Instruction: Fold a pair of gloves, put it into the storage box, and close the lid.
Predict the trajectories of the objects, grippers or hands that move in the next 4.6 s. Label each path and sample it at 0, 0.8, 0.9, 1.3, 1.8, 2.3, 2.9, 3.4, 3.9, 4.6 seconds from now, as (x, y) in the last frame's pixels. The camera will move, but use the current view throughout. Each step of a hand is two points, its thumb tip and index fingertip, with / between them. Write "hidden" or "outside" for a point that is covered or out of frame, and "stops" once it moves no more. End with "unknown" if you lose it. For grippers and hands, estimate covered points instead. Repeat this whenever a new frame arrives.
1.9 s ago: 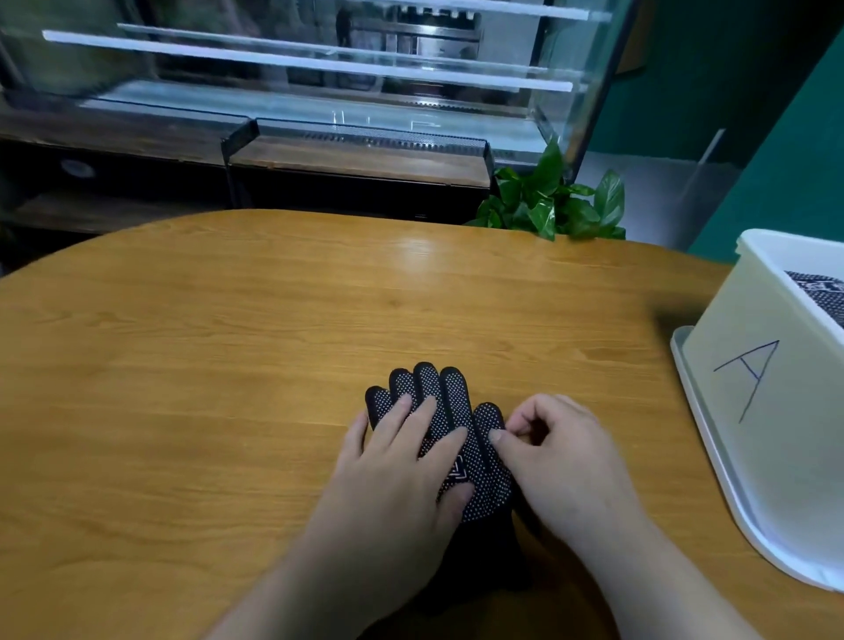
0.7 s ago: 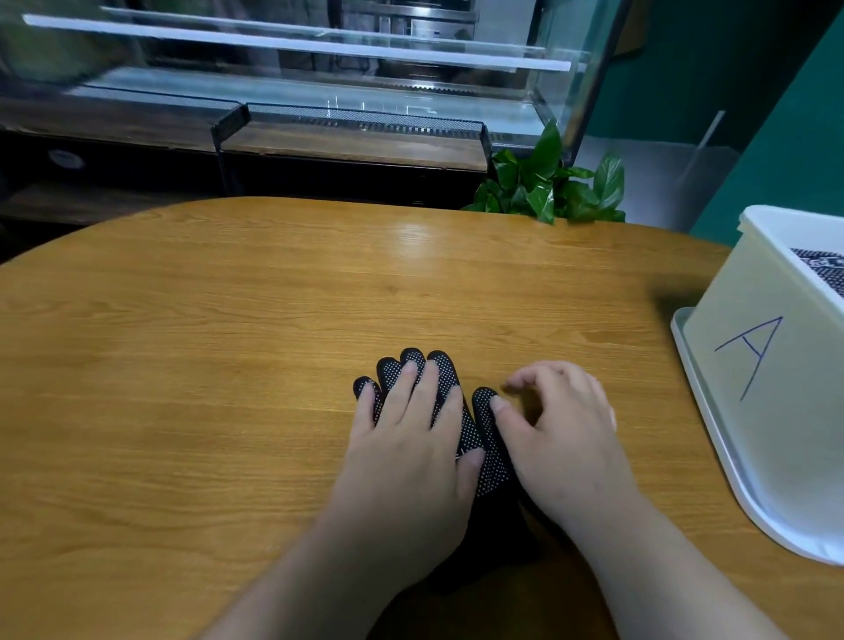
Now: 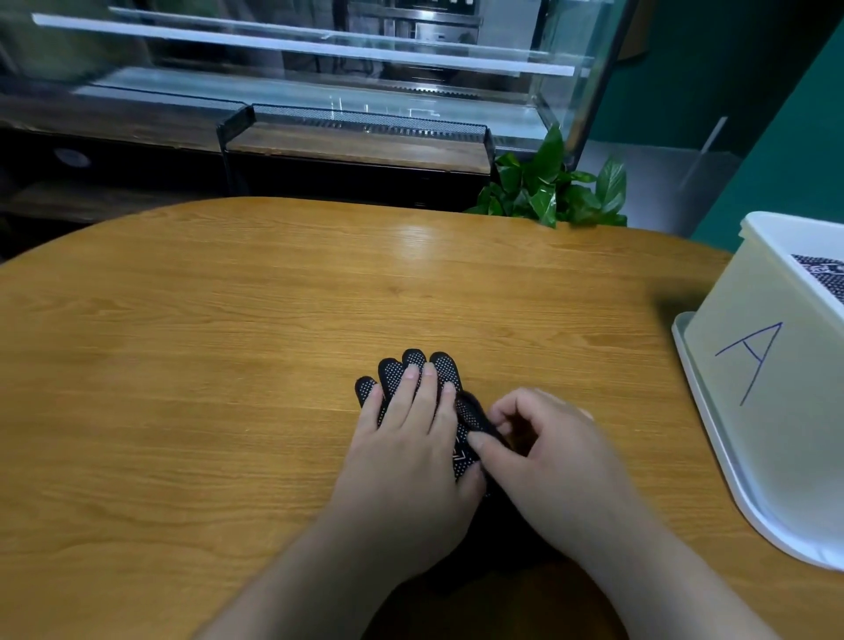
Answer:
black dotted pair of gloves: (472, 462) (435, 468) (435, 468) (447, 469) (443, 469) (447, 482) (446, 473) (444, 469) (443, 471) (444, 499)
left hand: (485, 455)/(452, 372) (359, 390)/(374, 363) (365, 380)/(362, 359) (381, 379)/(361, 376) (389, 380)/(381, 375) (434, 479)/(427, 469) (356, 372)/(358, 402) (359, 370)/(367, 368) (384, 430)/(367, 346) (387, 461)/(419, 431)
right hand: (471, 426)/(494, 437) (460, 458)/(450, 460) (465, 430)/(460, 436) (433, 369)/(442, 348) (431, 371)/(447, 360) (467, 478)/(472, 468) (411, 376)/(453, 391) (423, 407)/(424, 369) (450, 419)/(447, 408) (464, 486)/(439, 465)

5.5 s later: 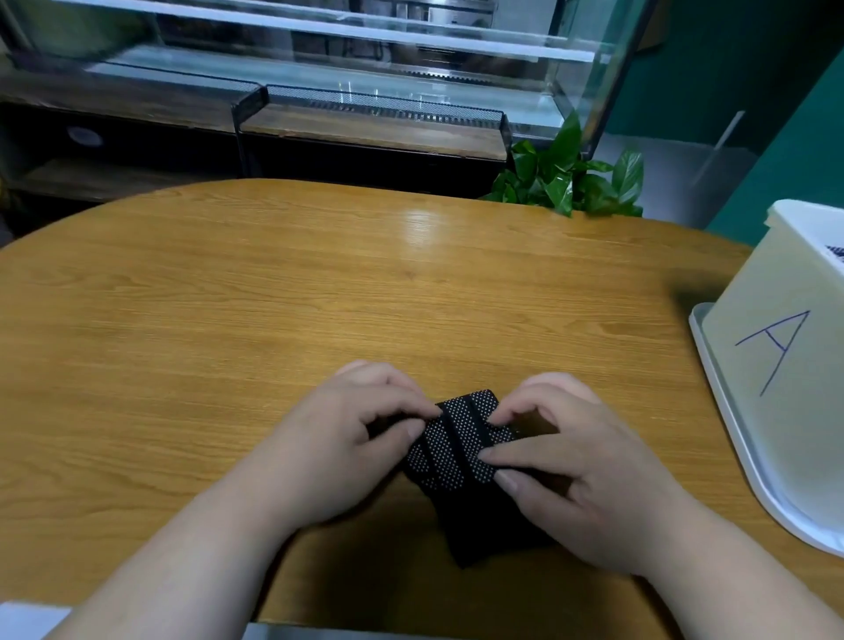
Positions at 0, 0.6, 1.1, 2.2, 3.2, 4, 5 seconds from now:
black dotted pair of gloves: (468, 478) (472, 475) (482, 484) (476, 491) (504, 524) (505, 564) outside
left hand: (426, 422)/(444, 415) (447, 453)/(418, 413) (464, 466)/(446, 422) (461, 478)/(463, 463) (496, 438)/(496, 431) (500, 533)/(458, 519) outside
right hand: (499, 471)/(476, 460) (488, 404)/(483, 371) (485, 461)/(492, 401) (536, 531)/(495, 491) (526, 506)/(515, 504) (529, 523)/(530, 511) outside

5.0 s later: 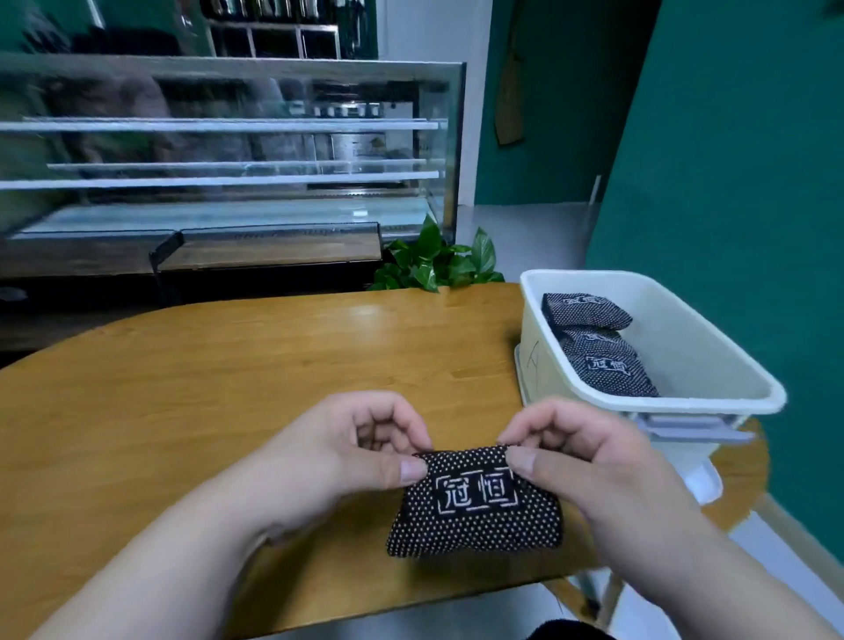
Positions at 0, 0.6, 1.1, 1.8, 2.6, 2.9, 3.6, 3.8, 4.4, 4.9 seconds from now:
black dotted pair of gloves: (475, 501) (622, 308) (598, 332) (586, 322) (262, 413) stops
white storage box marked A: (636, 369) (636, 369) (636, 369) (636, 369) (532, 325) (405, 348) (327, 428) (325, 428) (328, 430) (329, 434)
white plastic box lid: (702, 484) (702, 484) (702, 484) (702, 484) (702, 484) (702, 484) (702, 484) (702, 484) (606, 412) (546, 173)
left hand: (425, 484)/(429, 463) (578, 294)/(578, 289) (562, 317)/(557, 311) (529, 307)/(564, 320) (481, 309)/(466, 303) (373, 347)/(346, 341) (282, 494)/(255, 472) (282, 456)/(268, 442) (229, 406)/(237, 429) (246, 385)/(250, 405)
right hand: (512, 472)/(501, 463) (638, 289)/(633, 290) (620, 300)/(613, 313) (601, 307)/(617, 328) (567, 336)/(551, 335) (494, 358)/(470, 355) (378, 465)/(384, 451) (506, 397)/(474, 378) (522, 440)/(510, 434) (630, 116)/(624, 163)

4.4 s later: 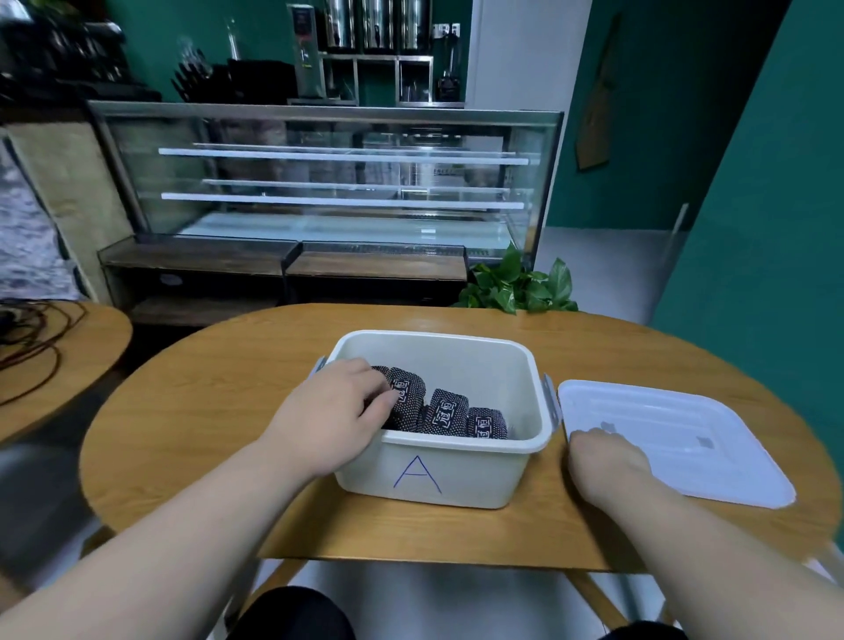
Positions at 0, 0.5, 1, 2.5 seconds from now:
white storage box marked A: (435, 420) (443, 430) (429, 439) (423, 441)
white plastic box lid: (675, 441) (646, 249) (443, 307) (423, 380)
left hand: (394, 389)/(386, 407) (415, 376)/(413, 390) (371, 416)/(341, 358) (330, 387)/(319, 400)
right hand: (593, 455)/(581, 449) (720, 212)/(711, 246) (561, 295)/(537, 294) (522, 392)/(525, 405)

